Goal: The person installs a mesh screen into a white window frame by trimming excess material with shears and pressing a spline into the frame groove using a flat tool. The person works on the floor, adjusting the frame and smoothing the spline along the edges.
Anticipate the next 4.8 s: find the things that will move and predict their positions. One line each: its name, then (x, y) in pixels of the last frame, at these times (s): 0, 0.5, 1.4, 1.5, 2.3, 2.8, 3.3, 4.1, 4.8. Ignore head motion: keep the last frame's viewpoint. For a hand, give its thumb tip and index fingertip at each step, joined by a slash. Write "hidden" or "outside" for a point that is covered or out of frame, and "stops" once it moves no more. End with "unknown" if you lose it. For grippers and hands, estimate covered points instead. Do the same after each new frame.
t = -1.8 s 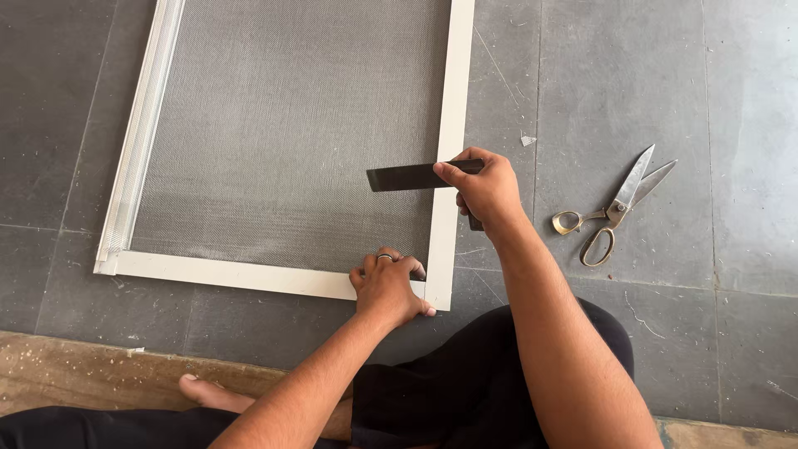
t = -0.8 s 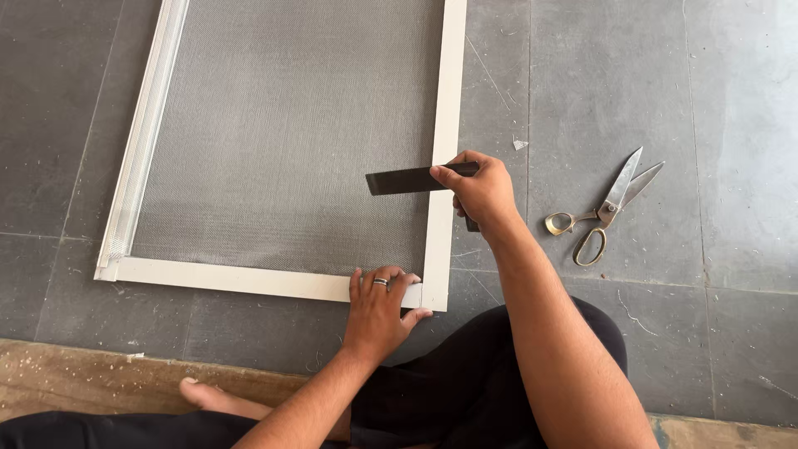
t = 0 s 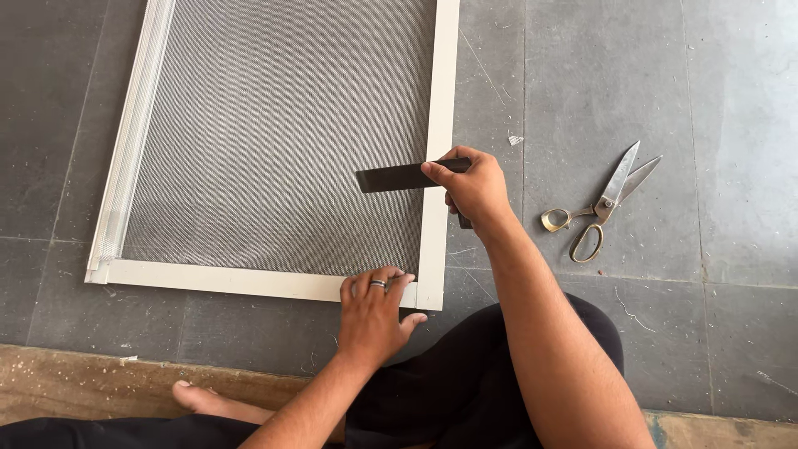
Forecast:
dark metal try square: (416, 176) (415, 177) (410, 177) (410, 176) (412, 178) (413, 182) (416, 192) (429, 193) (428, 191)
left hand: (422, 318)/(405, 277) (421, 317)/(411, 280) (419, 315)/(410, 277) (420, 316)/(408, 279) (399, 327)/(396, 294) (413, 320)/(407, 302) (409, 318)/(403, 308) (421, 323)/(413, 296) (422, 322)/(414, 302)
right hand: (424, 167)/(437, 177) (423, 168)/(436, 178) (419, 167)/(433, 176) (419, 168)/(433, 177) (422, 169)/(435, 178) (421, 174)/(434, 183) (425, 183)/(439, 190) (438, 184)/(451, 192) (436, 182)/(449, 190)

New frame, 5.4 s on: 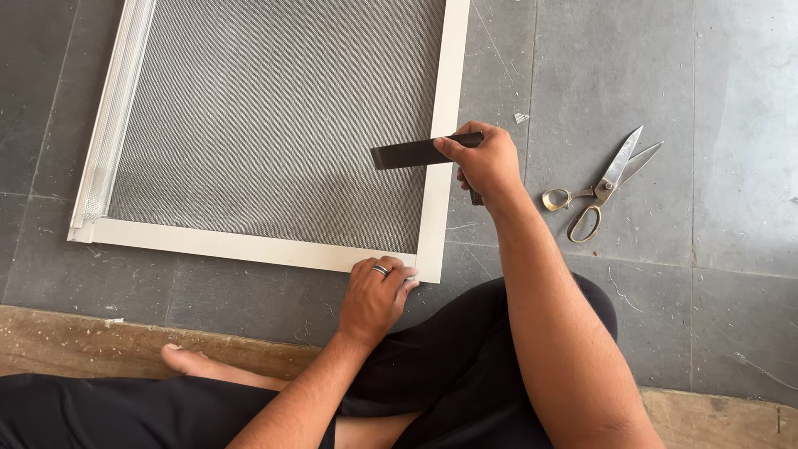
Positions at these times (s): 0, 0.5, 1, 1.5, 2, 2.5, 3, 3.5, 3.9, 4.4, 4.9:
white window frame with mesh screen: (281, 115) (281, 115) (281, 115) (281, 115) (281, 115) (281, 115) (281, 115) (243, 34) outside outside outside
dark metal try square: (429, 152) (429, 149) (426, 147) (424, 149) (422, 146) (403, 145) (356, 163) (288, 298) (342, 238) (300, 274) (314, 276)
left hand: (413, 285)/(411, 271) (414, 283)/(408, 272) (412, 284)/(405, 270) (410, 281)/(407, 274) (386, 277)/(375, 239) (389, 279)/(381, 245) (189, 225)/(184, 211) (139, 224)/(129, 219) (183, 220)/(177, 225) (206, 173)/(185, 136) (216, 159)/(206, 123)
right hand: (438, 144)/(451, 152) (437, 140)/(451, 150) (434, 138)/(448, 147) (433, 139)/(447, 149) (431, 137)/(445, 147) (421, 136)/(435, 138) (403, 148)/(414, 158) (318, 256)/(336, 286) (384, 215)/(392, 235) (321, 234)/(340, 254) (326, 243)/(345, 256)

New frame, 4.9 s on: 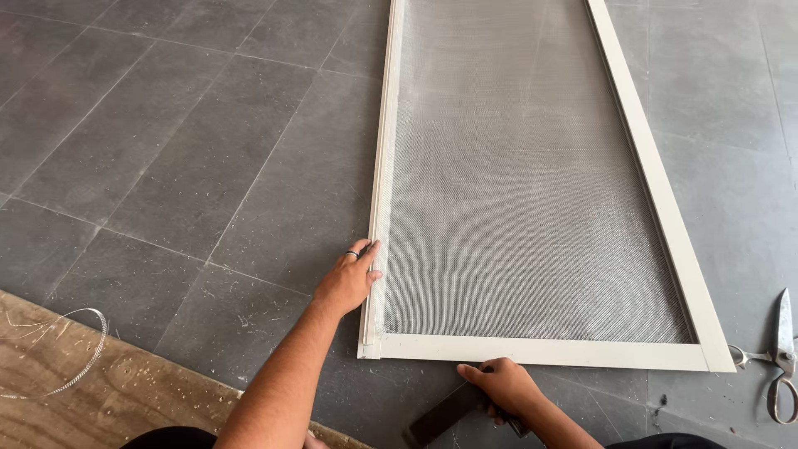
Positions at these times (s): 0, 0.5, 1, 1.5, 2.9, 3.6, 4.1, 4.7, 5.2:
white window frame with mesh screen: (514, 140) (514, 140) (514, 140) (514, 140) (514, 140) (514, 140) (514, 140) (548, 126) (531, 112)
dark metal try square: (459, 405) (474, 412) (513, 387) (510, 408) stops
left hand: (378, 274)/(376, 243) (371, 284)/(356, 261) (373, 341)/(359, 341) (344, 322)/(335, 324) (204, 242)/(184, 249) (134, 257)/(100, 254) (369, 319)/(362, 275) (386, 308)/(376, 262) (369, 273)/(368, 292)
right hand: (463, 370)/(475, 387) (488, 380)/(521, 382) (524, 359)/(560, 364) (540, 365)/(549, 370) (537, 356)/(557, 367) (538, 351)/(559, 360) (509, 363)/(525, 341) (604, 343)/(618, 349) (595, 332)/(625, 339)

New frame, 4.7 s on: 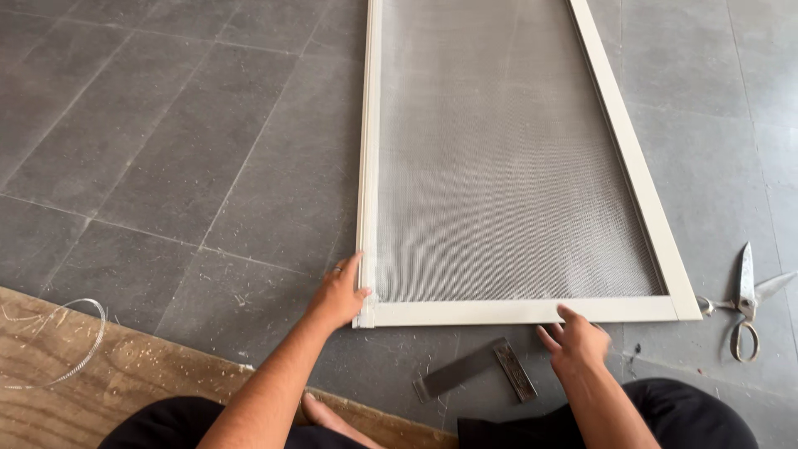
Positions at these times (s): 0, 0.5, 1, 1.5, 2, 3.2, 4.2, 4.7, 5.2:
white window frame with mesh screen: (499, 122) (485, 111) (411, 175) (332, 150) (371, 172) (358, 169) (347, 204) (405, 208) (405, 208)
dark metal try square: (480, 367) (480, 367) (480, 367) (480, 367) (502, 402) (687, 366) stops
left hand: (368, 292)/(357, 251) (351, 262)/(352, 280) (362, 253)/(366, 276) (472, 288)/(484, 311) (478, 320)/(469, 314) (377, 282)/(366, 251) (409, 348)/(388, 305) (553, 332)/(550, 312) (554, 332)/(551, 317)

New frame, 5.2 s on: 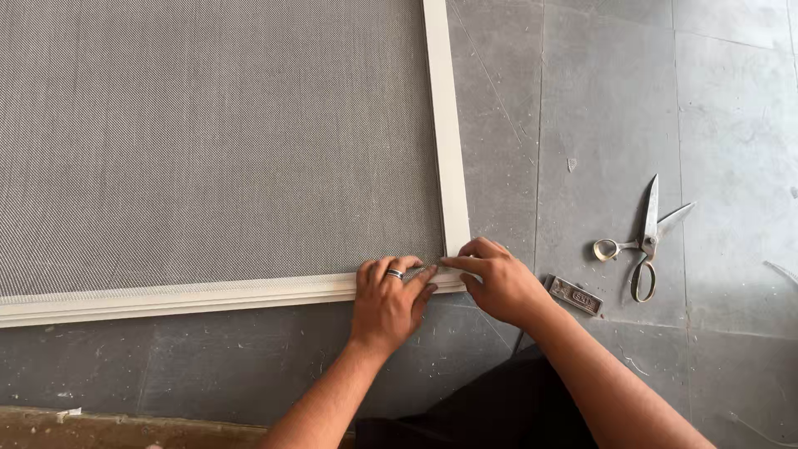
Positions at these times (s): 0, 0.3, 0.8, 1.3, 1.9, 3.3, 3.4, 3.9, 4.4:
left hand: (433, 287)/(432, 268) (433, 279)/(431, 267) (431, 275)/(429, 269) (426, 261)/(421, 262) (400, 272)/(396, 264) (345, 298)/(343, 279) (342, 294)/(341, 280) (325, 306)/(322, 283) (304, 290)/(303, 285)
right hand: (467, 278)/(443, 264) (458, 281)/(446, 269) (449, 280)/(448, 269) (445, 261)/(446, 259) (418, 272)/(421, 267) (358, 295)/(365, 284) (358, 291)/(364, 282) (343, 301)/(352, 287) (324, 288)/(332, 284)

